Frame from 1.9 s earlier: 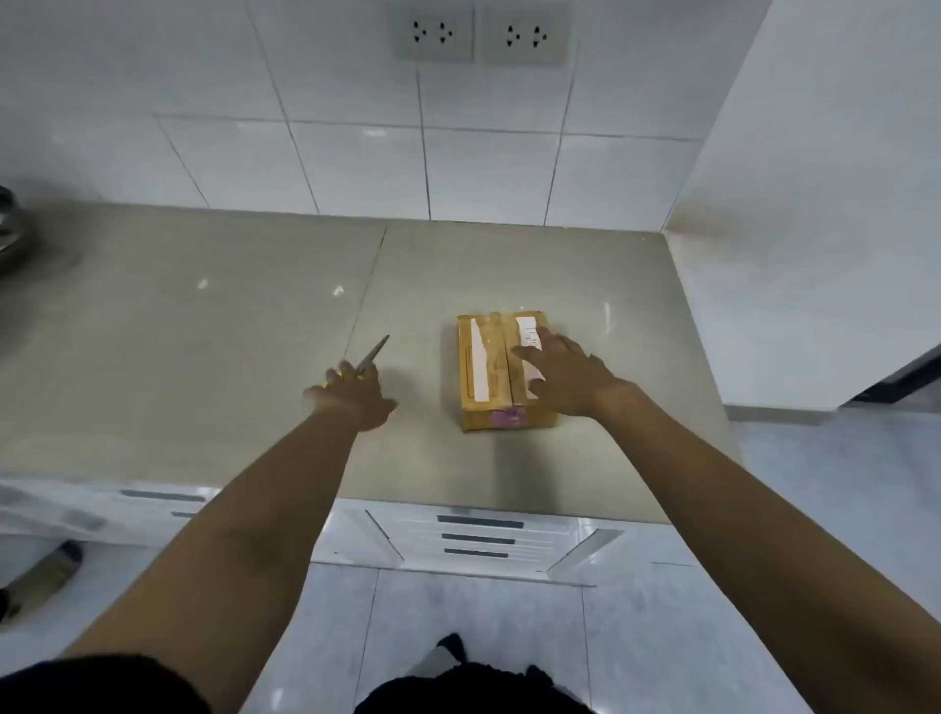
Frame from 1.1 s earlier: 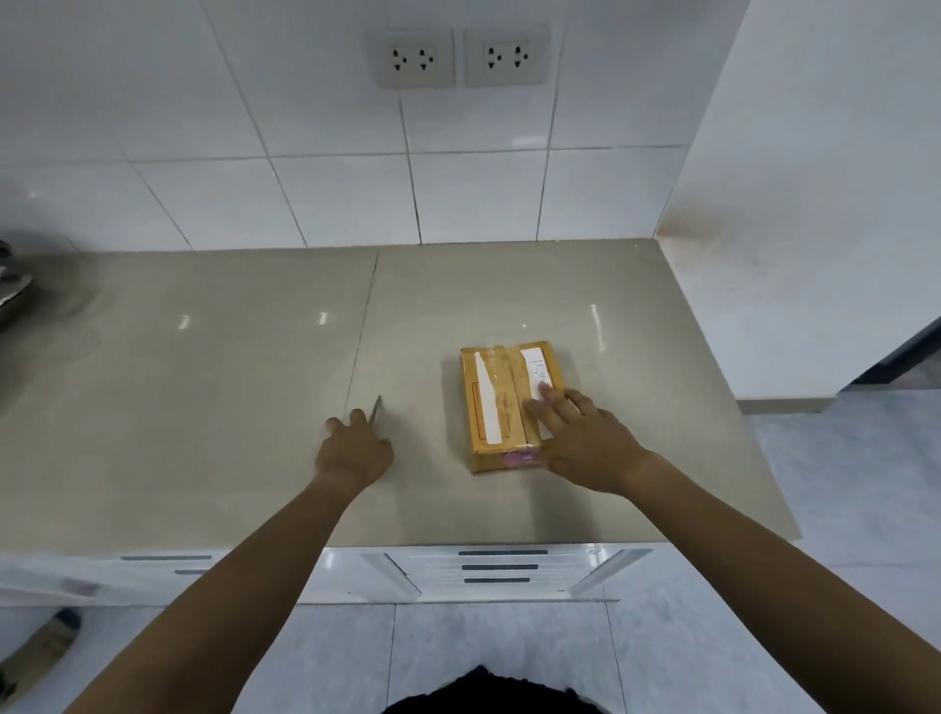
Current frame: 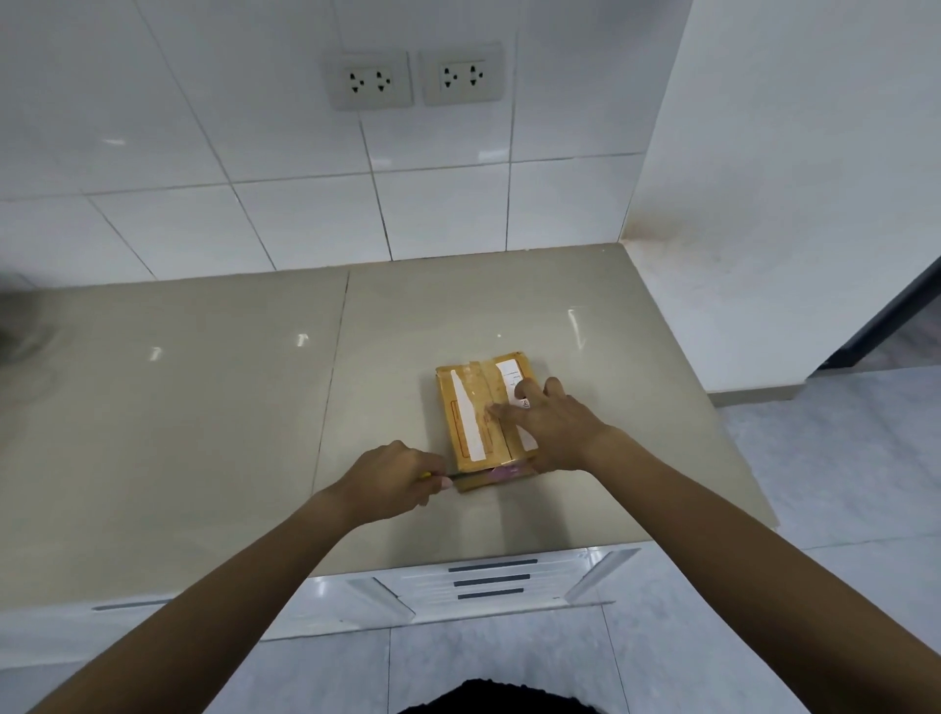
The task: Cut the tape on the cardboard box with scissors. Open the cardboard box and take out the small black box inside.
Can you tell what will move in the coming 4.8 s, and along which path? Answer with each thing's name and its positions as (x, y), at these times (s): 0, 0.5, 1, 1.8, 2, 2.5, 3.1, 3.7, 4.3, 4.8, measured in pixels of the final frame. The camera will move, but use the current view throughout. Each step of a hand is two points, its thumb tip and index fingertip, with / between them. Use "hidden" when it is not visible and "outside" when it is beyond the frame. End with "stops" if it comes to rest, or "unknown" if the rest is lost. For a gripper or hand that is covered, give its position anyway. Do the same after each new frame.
yellow-handled scissors: (438, 476) (451, 473) (431, 460) (402, 441) (384, 454) stops
strip of clear tape: (490, 412) (490, 412) (490, 412) (490, 412) (478, 414) (487, 400) (522, 341) (656, 396) (638, 406) (646, 400)
left hand: (448, 477)/(437, 489) (451, 476)/(441, 475) (431, 513)/(446, 495) (414, 467)/(405, 419) (478, 480)/(464, 402) (507, 454)/(453, 390) (518, 452)/(471, 396) (517, 453)/(471, 395) (520, 451)/(473, 396) (530, 437)/(473, 395)
right hand: (512, 463)/(492, 398) (517, 463)/(491, 400) (509, 467)/(491, 401) (498, 469)/(508, 434) (483, 467)/(503, 454) (493, 437)/(504, 444) (567, 327)/(558, 342) (602, 405)/(606, 414) (586, 438)/(598, 425) (545, 394)/(541, 386)

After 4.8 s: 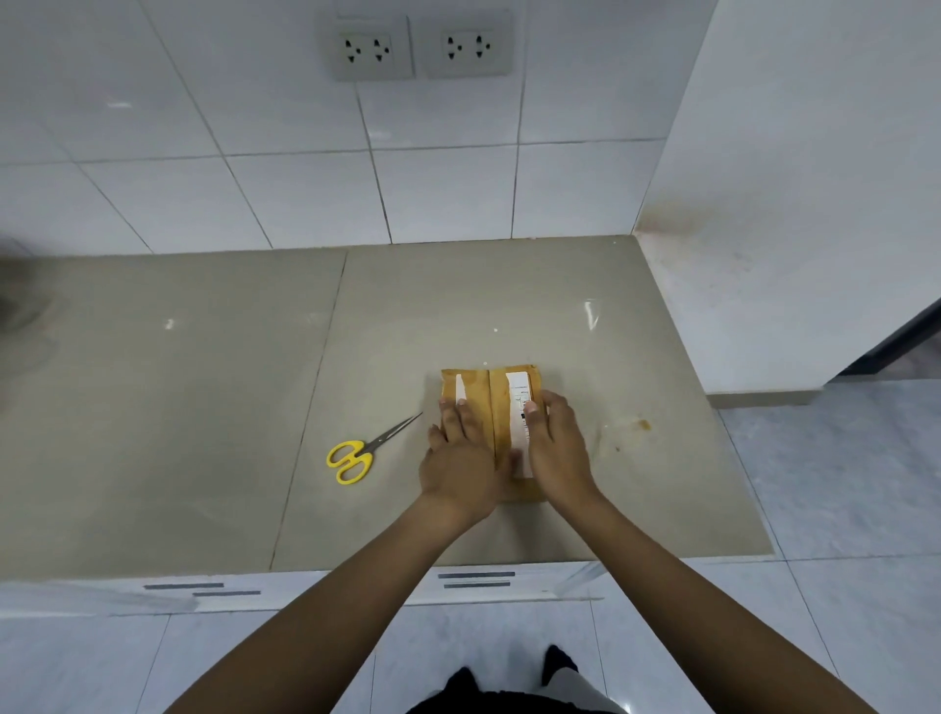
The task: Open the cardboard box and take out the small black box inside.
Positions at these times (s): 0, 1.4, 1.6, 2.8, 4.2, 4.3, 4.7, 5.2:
brown cardboard box: (493, 430) (503, 432) (491, 431) (507, 453) (493, 421) (493, 419) (490, 379) (497, 385)
small black box: hidden hidden hidden (502, 404) (480, 399) (481, 393) (488, 442) (505, 521)
left hand: (514, 445)/(458, 397) (448, 405)/(456, 376) (418, 436)/(388, 395) (461, 481)/(441, 410) (450, 457)/(419, 407) (450, 451)/(419, 405) (458, 420)/(426, 377) (391, 451)/(386, 433)
right hand: (533, 402)/(530, 392) (572, 428)/(569, 384) (543, 416)/(533, 412) (549, 403)/(523, 360) (493, 412)/(490, 381) (494, 410)/(492, 378) (503, 465)/(501, 430) (539, 534)/(519, 497)

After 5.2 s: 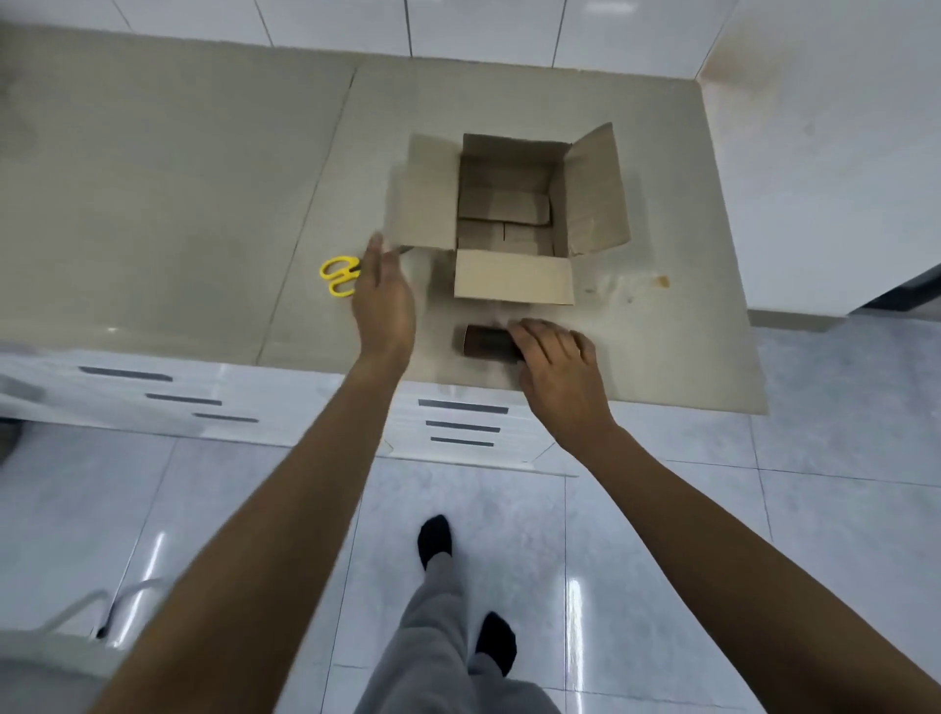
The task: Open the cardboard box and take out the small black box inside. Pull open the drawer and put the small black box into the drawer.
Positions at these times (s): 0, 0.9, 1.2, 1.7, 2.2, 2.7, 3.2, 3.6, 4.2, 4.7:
small black box: (500, 345) (499, 338) (499, 338) (499, 340) (457, 454) (481, 463) (491, 466) (491, 466) hidden hidden
white drawer: (462, 408) (465, 407) (459, 419) (458, 451) (453, 456) (453, 459) (447, 459) (448, 454) (456, 420) (456, 396)
left hand: (387, 248)/(384, 236) (422, 399)/(468, 400) (412, 415)/(464, 423) (422, 460)/(459, 484) (419, 477)/(457, 495) (416, 490)/(455, 504) (413, 488)/(440, 505) (396, 491)/(450, 492) (431, 415)/(470, 398) (426, 397)/(462, 415)
right hand: (533, 363)/(518, 326) (533, 359)/(518, 315) (529, 354)/(519, 313) (530, 360)/(518, 314) (489, 456)/(470, 425) (501, 465)/(493, 450) (446, 392)/(450, 374) (461, 405)/(488, 352) (453, 402)/(484, 355) (460, 394)/(486, 349)

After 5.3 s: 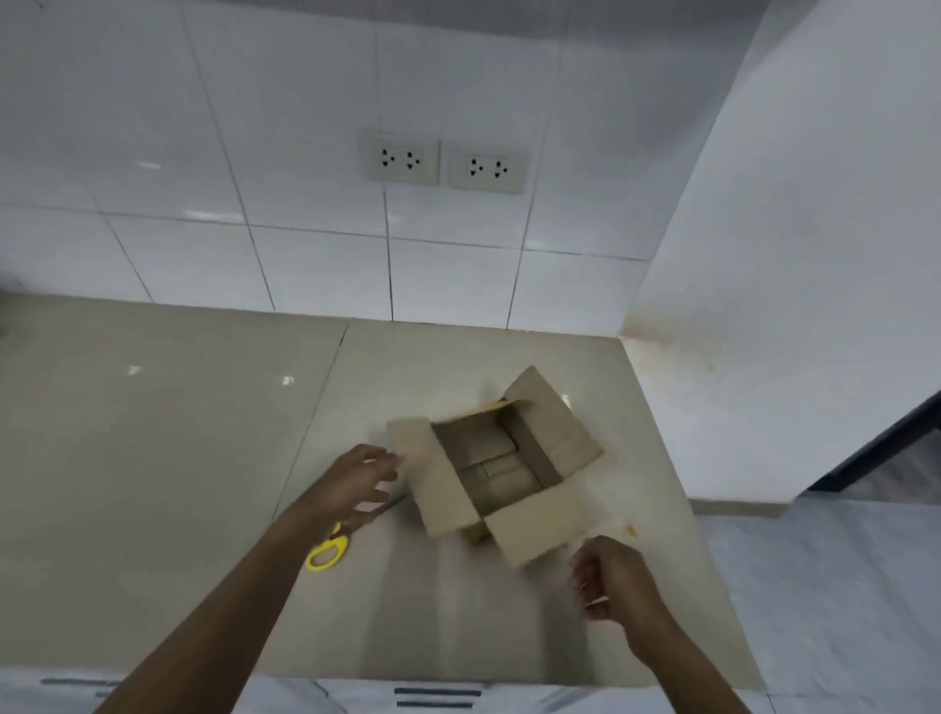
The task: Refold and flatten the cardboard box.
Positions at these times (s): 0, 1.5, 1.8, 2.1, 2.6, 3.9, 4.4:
yellow-handled scissors: (348, 531) (347, 522) (365, 431) (433, 378) (446, 369) (456, 377) (457, 372)
brown cardboard box: (496, 467) (503, 422) (503, 430) (500, 435) stops
left hand: (407, 455)/(400, 459) (337, 529)/(337, 534) (366, 439)/(368, 429) (402, 372)/(459, 353) (415, 373)/(458, 343) (445, 383)/(491, 359) (447, 382)/(487, 362)
right hand: (584, 561)/(571, 579) (485, 373)/(512, 344) (475, 407)/(514, 353) (474, 416)/(511, 357) (469, 402)/(517, 347) (459, 417)/(506, 337) (459, 419)/(504, 338)

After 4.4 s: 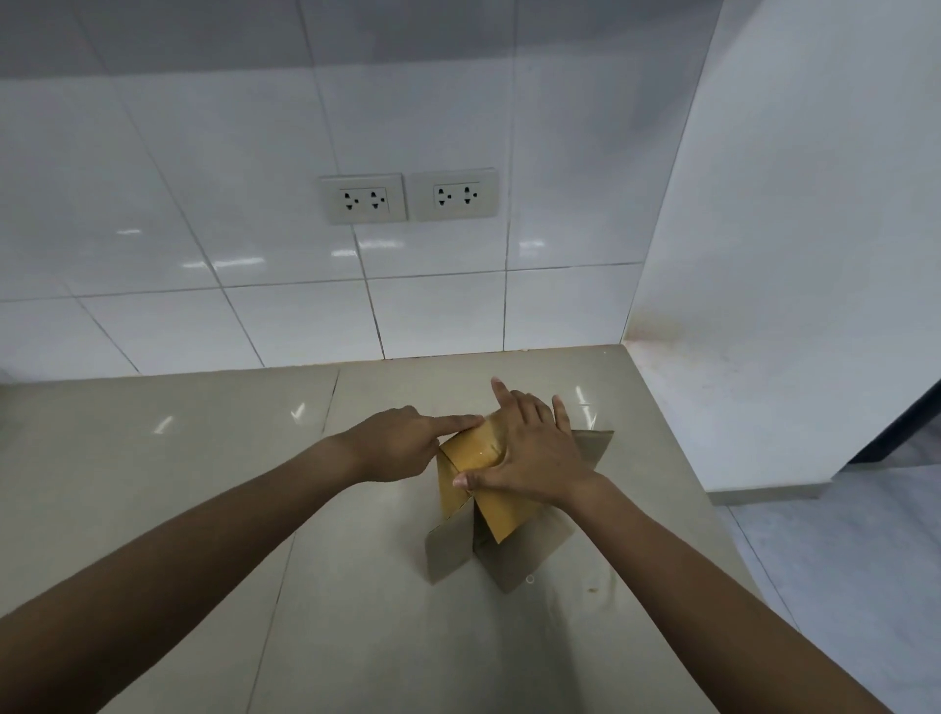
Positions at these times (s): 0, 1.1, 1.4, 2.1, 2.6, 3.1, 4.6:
yellow-handled scissors: (444, 430) (431, 418) (350, 520) (346, 561) stops
brown cardboard box: (504, 484) (502, 484) (500, 484) (479, 458) (457, 459) (462, 455) (469, 477)
strip of clear tape: hidden hidden hidden (437, 475) (437, 475) (433, 457) (598, 339)
left hand: (439, 435)/(479, 405) (443, 414)/(469, 372) (340, 534)/(360, 501) (462, 463)/(444, 411) (423, 515)/(421, 472) (413, 508)/(427, 484) (522, 492)/(442, 445)
right hand: (456, 477)/(494, 376) (453, 476)/(497, 374) (454, 476)/(497, 374) (491, 447)/(502, 392) (499, 512)/(474, 478) (481, 496)/(465, 474) (628, 332)/(602, 333)

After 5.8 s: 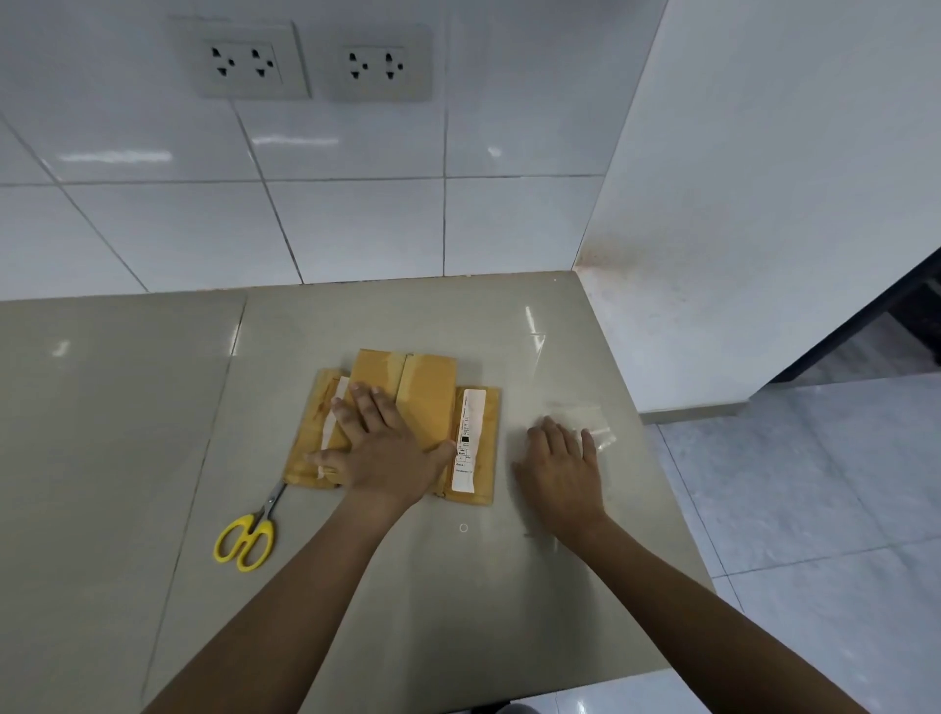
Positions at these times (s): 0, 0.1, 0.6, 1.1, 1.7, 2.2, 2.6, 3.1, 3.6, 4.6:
brown cardboard box: (400, 424) (400, 424) (400, 424) (400, 425) (400, 431) (399, 469) (406, 469) (397, 477) (389, 482) (398, 487)
strip of clear tape: (582, 427) (584, 428) (588, 440) (586, 419) (561, 377) stops
left hand: (458, 435)/(371, 386) (458, 436)/(370, 386) (458, 436)/(372, 388) (457, 437)/(371, 387) (455, 442)/(372, 391) (353, 458)/(338, 412) (380, 453)/(341, 427) (315, 489)/(321, 480) (357, 494)/(339, 494) (371, 525)/(314, 469)
right hand: (522, 459)/(536, 433) (520, 458)/(536, 432) (522, 457)/(541, 432) (564, 435)/(573, 423) (522, 432)/(564, 383) (395, 432)/(445, 379) (506, 407)/(501, 431) (466, 451)/(463, 474) (447, 526)/(445, 437) (427, 416)/(414, 388)

